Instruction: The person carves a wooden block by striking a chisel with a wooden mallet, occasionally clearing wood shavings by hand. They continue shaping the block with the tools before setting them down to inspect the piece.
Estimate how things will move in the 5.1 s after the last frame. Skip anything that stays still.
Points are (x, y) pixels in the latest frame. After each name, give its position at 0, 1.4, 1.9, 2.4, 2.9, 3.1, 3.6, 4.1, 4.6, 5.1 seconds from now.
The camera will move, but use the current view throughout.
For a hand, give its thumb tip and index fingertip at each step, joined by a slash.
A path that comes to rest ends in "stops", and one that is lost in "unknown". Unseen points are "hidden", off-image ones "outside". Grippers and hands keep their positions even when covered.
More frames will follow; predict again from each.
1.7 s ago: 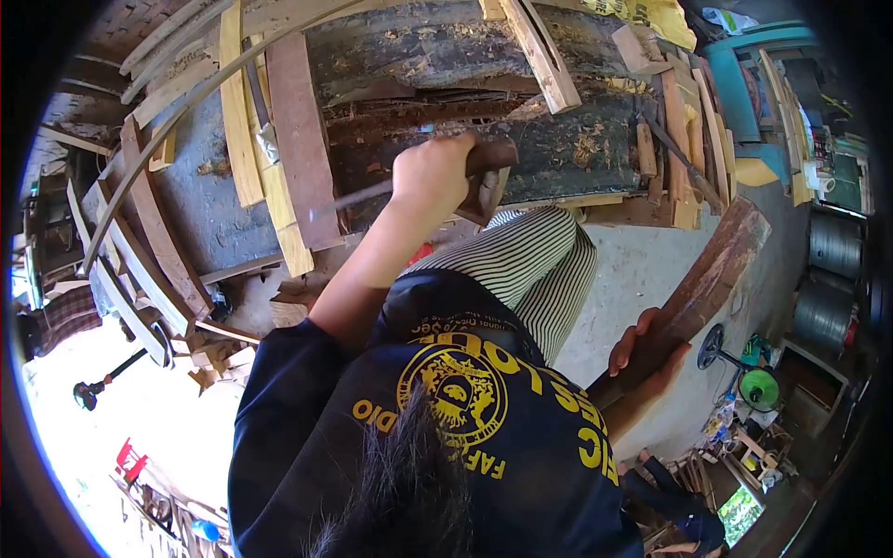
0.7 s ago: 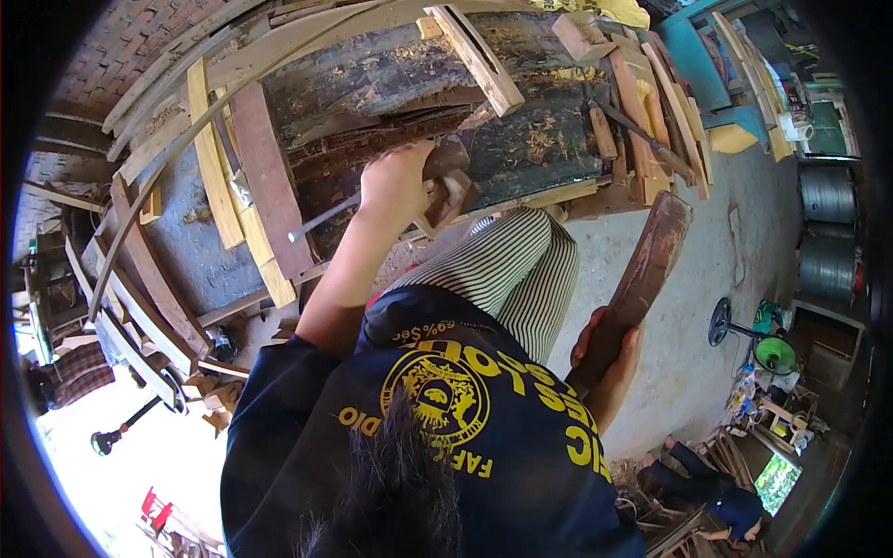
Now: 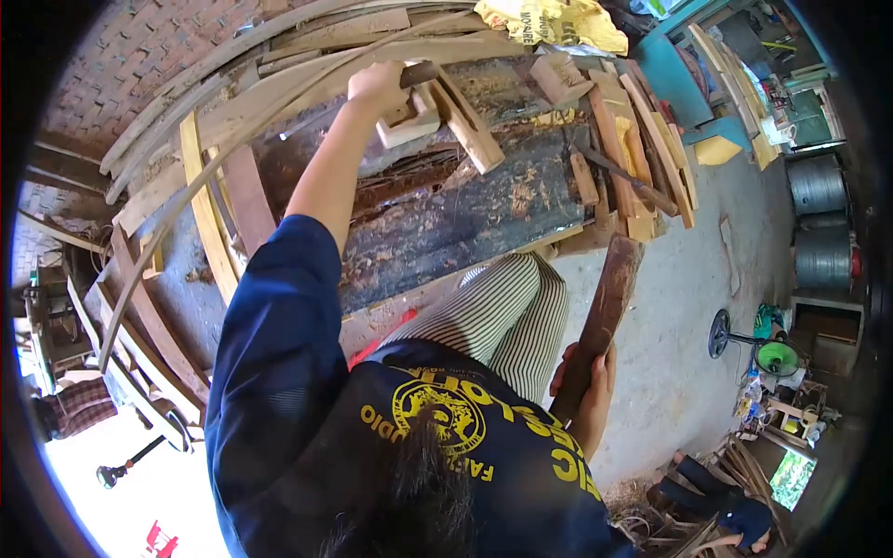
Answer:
chisel with dark wooden handle: (412, 75) (523, 148) (517, 127) (511, 115) (505, 140) (498, 139) (499, 144) (512, 140) (514, 140) (515, 132)
long dark wooden mallet: (603, 318) (603, 275) (601, 254) (604, 188) (643, 257) (545, 194) (608, 265) (614, 263) (620, 248) (648, 252)
hollowed pale wooden block: (409, 116) (406, 96) stops
left hand: (406, 94)/(404, 75) (528, 147)/(522, 125) (517, 143)/(515, 120) (511, 135)/(510, 114) (511, 159)/(504, 133) (512, 157)/(503, 131) (503, 161)/(493, 135) (515, 153)/(503, 135) (516, 152)/(505, 131) (515, 149)/(509, 127)
right hand: (605, 354)/(593, 337) (610, 314)/(590, 295) (611, 294)/(588, 276) (599, 237)/(594, 223) (552, 266)/(586, 230) (524, 263)/(542, 235) (534, 263)/(567, 243) (559, 299)/(615, 261) (574, 291)/(624, 252) (599, 300)/(625, 241)

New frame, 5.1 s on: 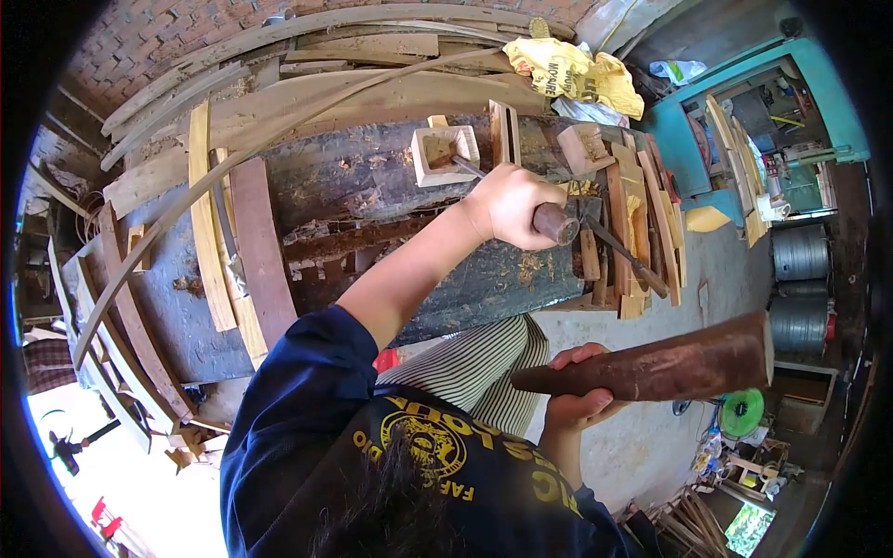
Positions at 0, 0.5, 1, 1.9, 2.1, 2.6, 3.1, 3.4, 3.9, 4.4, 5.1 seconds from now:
chisel with dark wooden handle: (550, 219) (542, 231) (537, 240) (519, 247) (520, 243) (415, 161) (414, 298) (436, 328) (403, 291) (421, 312) (424, 313)
long dark wooden mallet: (656, 368) (627, 352) (564, 291) (583, 325) (576, 336) (560, 365) (553, 273) (548, 280) (550, 301) stops
hollowed pale wooden block: (445, 155) (445, 155) (445, 155) (439, 154) (442, 156) (445, 186) (454, 286) (474, 302) (451, 315) (463, 304) (463, 302)
left hand: (547, 235)/(545, 212) (542, 243)/(538, 222) (537, 250)/(535, 227) (519, 258)/(523, 235) (528, 234)/(523, 210) (424, 187)/(405, 182) (436, 304)/(411, 293) (458, 326)/(432, 297) (424, 313)/(404, 298) (439, 341)/(426, 265) (439, 341)/(429, 267)
right hand: (608, 402)/(634, 346) (552, 349)/(561, 325) (532, 341)/(550, 324) (551, 364)/(567, 352) (551, 372)/(562, 365) (544, 391)/(551, 387) (545, 308)/(570, 295) (535, 312)/(560, 297) (435, 343)/(470, 288) (452, 325)/(472, 299) (440, 327)/(462, 306)

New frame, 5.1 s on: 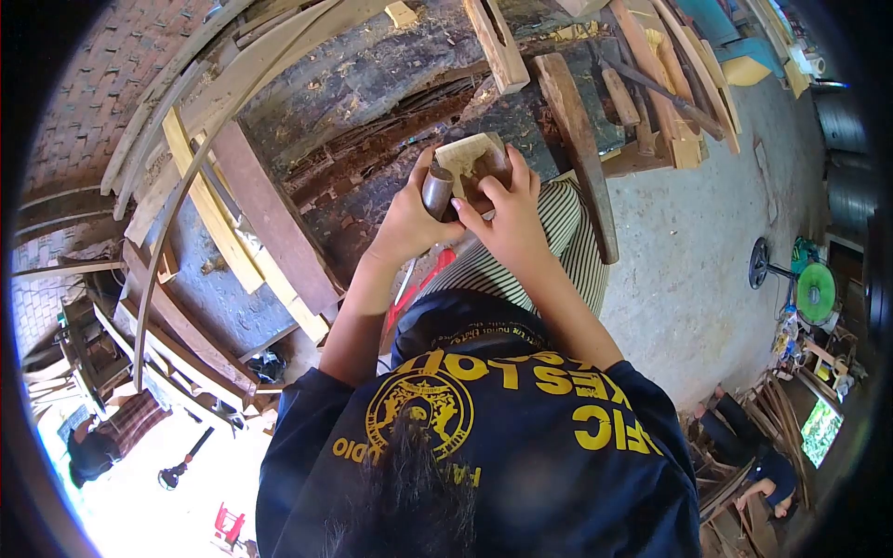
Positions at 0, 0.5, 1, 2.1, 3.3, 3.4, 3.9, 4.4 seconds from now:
chisel with dark wooden handle: (437, 197) (436, 197) (435, 195) (435, 194) (370, 402) (482, 387) (659, 241) (668, 219)
hollowed pale wooden block: (473, 170) (477, 171) (473, 175) (475, 188) (475, 187) (473, 189) stops
left hand: (462, 224)/(428, 147) (462, 224)/(429, 149) (466, 224)/(428, 148) (463, 223)/(429, 151) (459, 348)/(417, 355) (541, 347)/(532, 338) (657, 253)/(655, 203) (646, 216)/(640, 179)
right hand: (460, 208)/(480, 178) (462, 207)/(483, 180) (488, 173)/(484, 162) (469, 173)/(441, 150) (472, 232)/(519, 156) (481, 230)/(518, 160) (513, 215)/(540, 168) (530, 220)/(557, 184)

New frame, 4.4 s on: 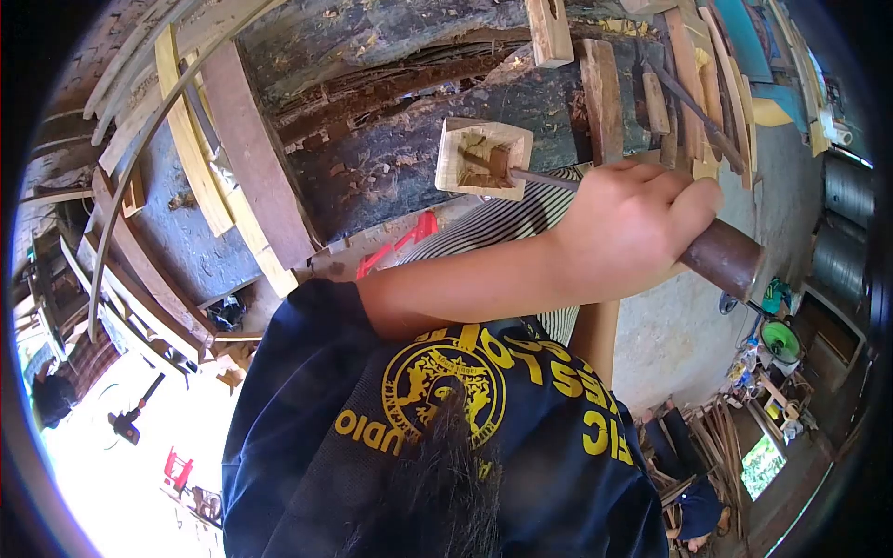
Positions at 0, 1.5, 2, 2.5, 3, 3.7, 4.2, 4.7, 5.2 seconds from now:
chisel with dark wooden handle: (709, 251) (699, 234) (695, 206) (695, 221) (700, 225) (699, 207) (704, 187) (709, 189) (711, 177)
long dark wooden mallet: (606, 133) (783, 353) (802, 405) (796, 420) (817, 372) (833, 374) (829, 363) (767, 297) (760, 296)
left hand: (684, 240)/(696, 204) (672, 240)/(679, 213) (689, 218)/(689, 183) (688, 227)/(676, 198) (694, 228)/(691, 192) (690, 212)/(684, 174) (689, 200)/(687, 159) (692, 201)/(687, 170) (693, 189)/(686, 163)
right hand: (538, 204)/(571, 173) (718, 425)/(728, 387) (726, 463)/(722, 412) (726, 434)/(722, 408) (751, 434)/(772, 383) (766, 434)/(792, 386) (747, 418)/(777, 373) (716, 384)/(738, 345) (715, 385)/(739, 344)

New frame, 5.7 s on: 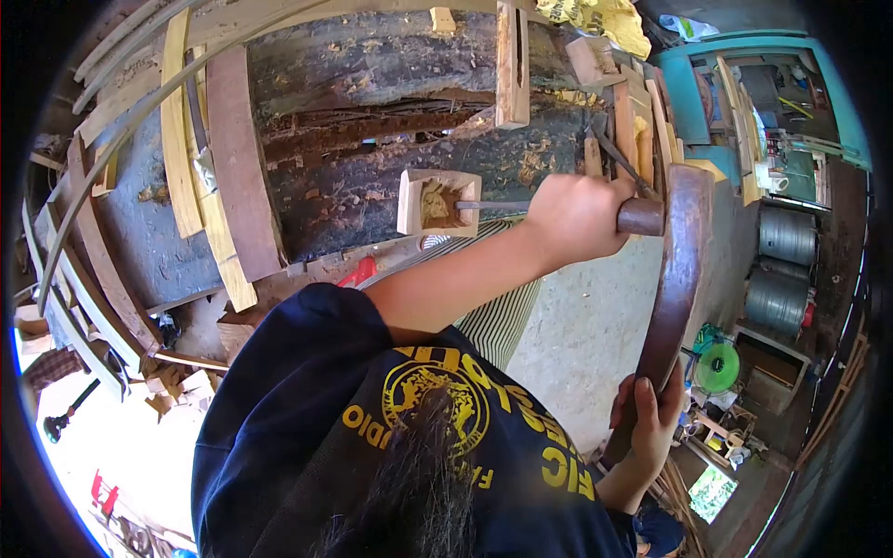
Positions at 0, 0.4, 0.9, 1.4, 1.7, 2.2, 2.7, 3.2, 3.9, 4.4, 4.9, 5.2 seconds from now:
chisel with dark wooden handle: (633, 216) (641, 236) (631, 215) (626, 206) (626, 202) (624, 206) (622, 226) (621, 213) (617, 239) (615, 224) (614, 219) (614, 213)
long dark wooden mallet: (673, 307) (753, 325) (756, 322) (710, 293) (708, 292) (690, 285) (704, 296) (661, 295) (727, 311) (662, 298) (720, 310) (757, 328)
left hand: (618, 225)/(615, 206) (624, 239)/(628, 212) (621, 223)/(614, 198) (621, 214)/(607, 194) (620, 212)/(606, 193) (612, 213)/(614, 192) (607, 232)/(609, 204) (610, 223)/(608, 194) (609, 244)/(606, 218) (605, 235)/(599, 211) (604, 228)/(601, 203) (607, 224)/(603, 195)
right hand: (649, 378)/(661, 347) (710, 388)/(719, 362) (696, 383)/(699, 356) (650, 367)/(665, 337) (653, 367)/(666, 338) (650, 362)/(665, 329) (673, 370)/(673, 336) (640, 378)/(652, 343) (694, 387)/(697, 354) (639, 383)/(648, 350) (681, 389)/(687, 353) (678, 393)/(681, 350)

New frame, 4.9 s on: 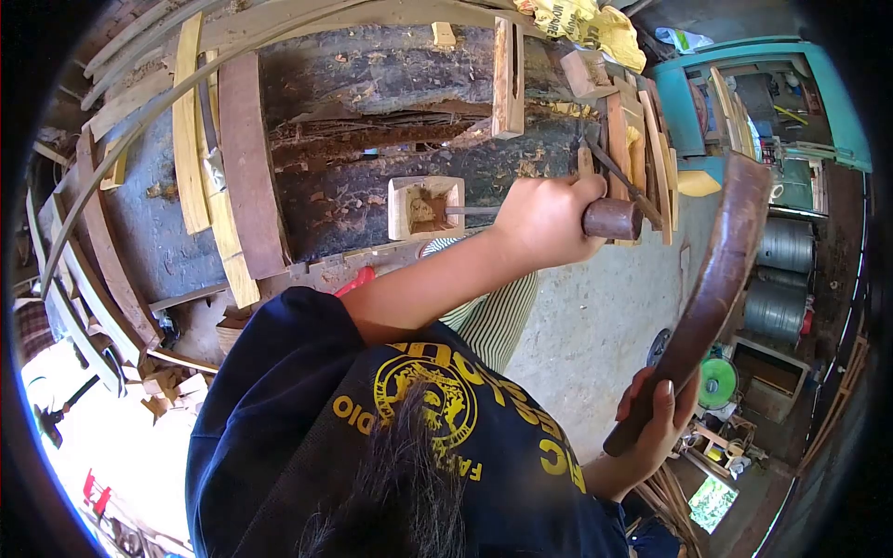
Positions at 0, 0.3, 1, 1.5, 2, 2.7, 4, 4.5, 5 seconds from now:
chisel with dark wooden handle: (603, 218) (603, 212) (608, 227) (603, 221) (601, 215) (597, 186) (590, 205) (588, 204) (588, 196)
long dark wooden mallet: (709, 301) (745, 315) (716, 314) (711, 312) (663, 298) (644, 267) (780, 319) (646, 283) (699, 284)
left hand: (593, 227)/(590, 203) (596, 222)/(592, 196) (598, 232)/(594, 205) (592, 233)/(592, 199) (594, 228)/(590, 192) (596, 198)/(580, 174) (587, 218)/(577, 187) (581, 220)/(572, 188) (586, 206)/(572, 179)
right hand: (673, 378)/(679, 346) (669, 381)/(672, 342) (668, 384)/(667, 352) (652, 384)/(656, 351) (631, 374)/(636, 346) (634, 361)/(640, 333) (691, 397)/(697, 351) (614, 366)/(623, 340) (661, 370)/(665, 338)

